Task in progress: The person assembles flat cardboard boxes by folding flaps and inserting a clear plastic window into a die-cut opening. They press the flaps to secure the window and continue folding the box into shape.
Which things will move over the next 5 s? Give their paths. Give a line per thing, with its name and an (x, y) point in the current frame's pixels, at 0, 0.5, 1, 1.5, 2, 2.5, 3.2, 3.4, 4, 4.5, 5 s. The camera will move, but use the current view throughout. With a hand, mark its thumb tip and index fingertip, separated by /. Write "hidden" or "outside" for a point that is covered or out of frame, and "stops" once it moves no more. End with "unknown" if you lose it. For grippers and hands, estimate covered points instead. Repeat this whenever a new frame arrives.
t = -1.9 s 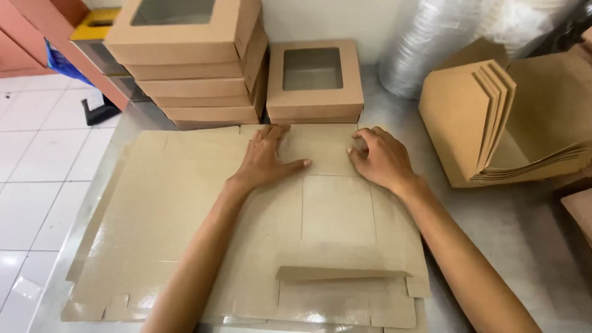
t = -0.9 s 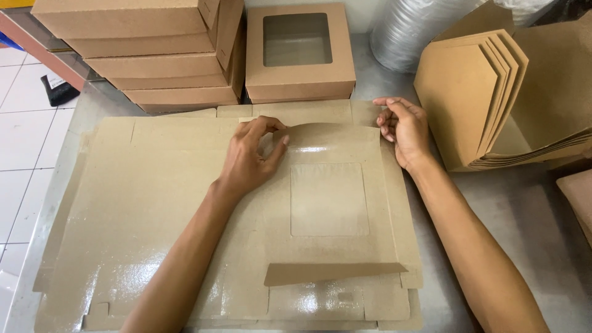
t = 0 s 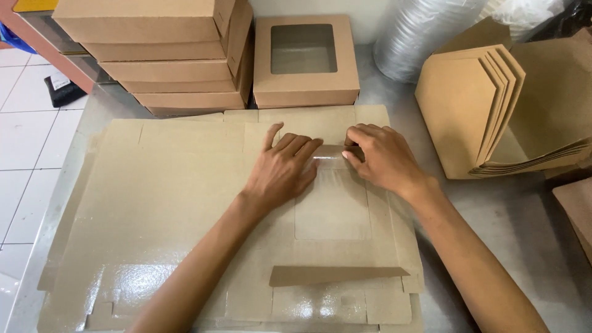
left hand: (314, 162)/(321, 143) (324, 177)/(316, 163) (331, 199)/(324, 153) (329, 206)/(323, 164) (337, 215)/(324, 165) (326, 231)/(307, 163) (325, 234)/(303, 170) (323, 228)/(302, 161) (325, 217)/(303, 167) (326, 197)/(301, 163) (352, 204)/(335, 159)
right hand: (348, 156)/(351, 151) (347, 159)/(343, 151) (339, 180)/(341, 151) (336, 206)/(340, 160) (345, 196)/(347, 157) (329, 196)/(347, 157) (328, 172)/(311, 140) (314, 194)/(299, 158) (321, 197)/(330, 160) (364, 189)/(378, 172) (363, 164)/(373, 172)

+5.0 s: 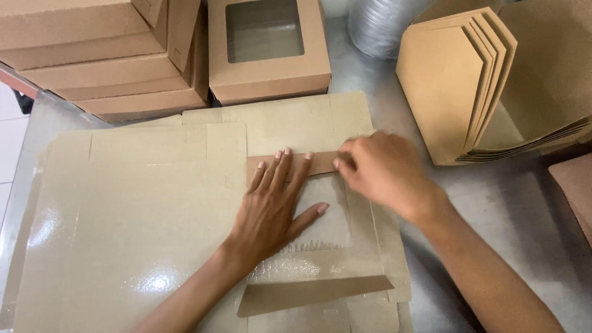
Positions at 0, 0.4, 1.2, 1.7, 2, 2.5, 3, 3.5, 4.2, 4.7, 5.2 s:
flat cardboard box blank with clear window: (200, 228) (202, 225) (199, 227) (200, 224) (203, 223) (205, 222) (204, 222) (210, 223) (201, 238) (180, 231) (139, 228)
left hand: (328, 206)/(308, 155) (336, 216)/(308, 161) (336, 216)/(317, 167) (341, 226)/(316, 172) (340, 229)/(315, 172) (340, 229)/(315, 173) (343, 231)/(314, 165) (336, 233)/(317, 176) (321, 264)/(306, 190) (79, 187)/outside outside
right hand: (338, 160)/(350, 167) (351, 151)/(367, 156) (353, 154)/(365, 149) (344, 154)/(371, 149) (313, 158)/(347, 126) (293, 156)/(343, 79) (261, 158)/(334, 68) (317, 147)/(329, 116) (340, 162)/(329, 145) (360, 144)/(352, 146) (333, 172)/(326, 156)

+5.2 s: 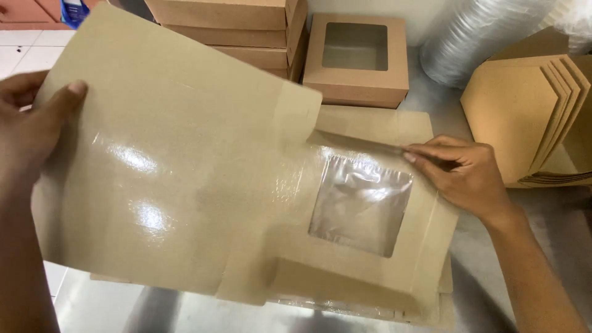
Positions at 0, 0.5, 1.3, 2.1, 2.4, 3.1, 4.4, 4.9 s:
flat cardboard box blank with clear window: (242, 176) (256, 198) (256, 196) (253, 195) (253, 195) (254, 195) (252, 195) (248, 195)
left hand: (78, 84)/(61, 79) (242, 162)/(228, 123) (372, 227)/(370, 190) (375, 227)/(368, 191) (375, 230)/(368, 191) (377, 236)/(367, 191) (376, 237)/(369, 187) (375, 237)/(365, 185)
right hand: (406, 162)/(403, 148) (373, 177)/(371, 172) (397, 175)/(400, 172) (397, 181)/(399, 172) (387, 180)/(396, 173) (380, 178)/(392, 172) (329, 166)/(357, 160) (290, 159)/(332, 155)

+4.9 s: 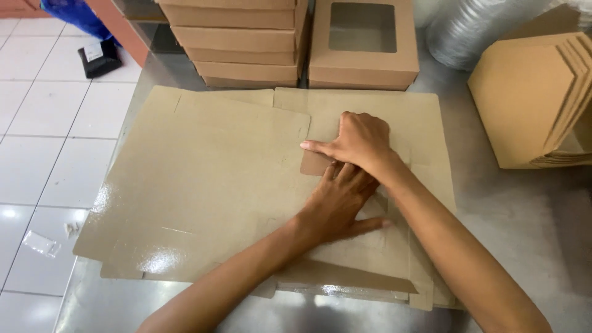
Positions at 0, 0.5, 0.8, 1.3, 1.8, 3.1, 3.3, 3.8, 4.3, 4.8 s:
flat cardboard box blank with clear window: (261, 187) (256, 183) (260, 184) (259, 96) (270, 174) (295, 188) stops
left hand: (393, 225)/(380, 174) (338, 152)/(341, 149) (332, 134)/(332, 134) (408, 29)/(413, 42) (432, 254)/(421, 241) (375, 250)/(355, 254) (372, 237)/(372, 236) (369, 220)/(373, 220) (370, 217)/(373, 217) (370, 218)/(370, 183)
right hand: (303, 148)/(345, 144) (378, 266)/(376, 235) (382, 271)/(358, 265) (383, 214)/(356, 208) (421, 139)/(411, 138) (408, 270)/(397, 226) (416, 237)/(405, 228) (438, 235)/(420, 209) (429, 244)/(412, 209) (435, 212)/(418, 202)

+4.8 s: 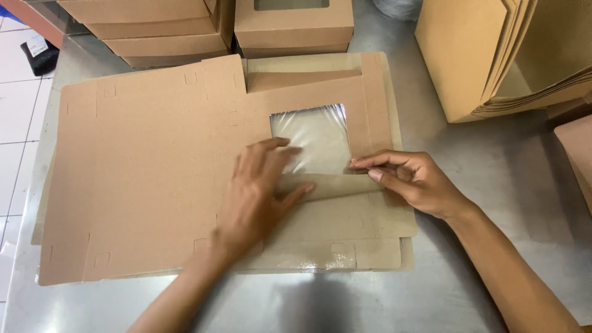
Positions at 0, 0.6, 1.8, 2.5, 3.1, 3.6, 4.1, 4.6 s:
left hand: (307, 189)/(300, 153) (350, 225)/(337, 193) (338, 250)/(307, 196) (339, 301)/(308, 194) (340, 295)/(309, 194) (323, 252)/(321, 196) (350, 270)/(333, 192) (351, 257)/(330, 193)
right hand: (370, 174)/(355, 166) (364, 173)/(353, 169) (326, 240)/(340, 181) (307, 248)/(302, 198) (314, 248)/(317, 196) (321, 245)/(323, 192) (352, 216)/(359, 165) (367, 182)/(370, 153)

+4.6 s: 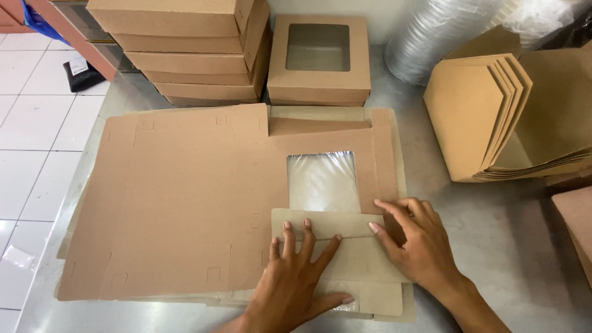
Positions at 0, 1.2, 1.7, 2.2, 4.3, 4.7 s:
left hand: (353, 302)/(338, 236) (293, 269)/(309, 211) (279, 281)/(306, 198) (265, 266)/(297, 207) unknown
right hand: (373, 229)/(377, 202) (323, 230)/(343, 179) (290, 229)/(302, 182) (286, 227)/(291, 182) (347, 229)/(343, 217) (337, 181)/(334, 157)

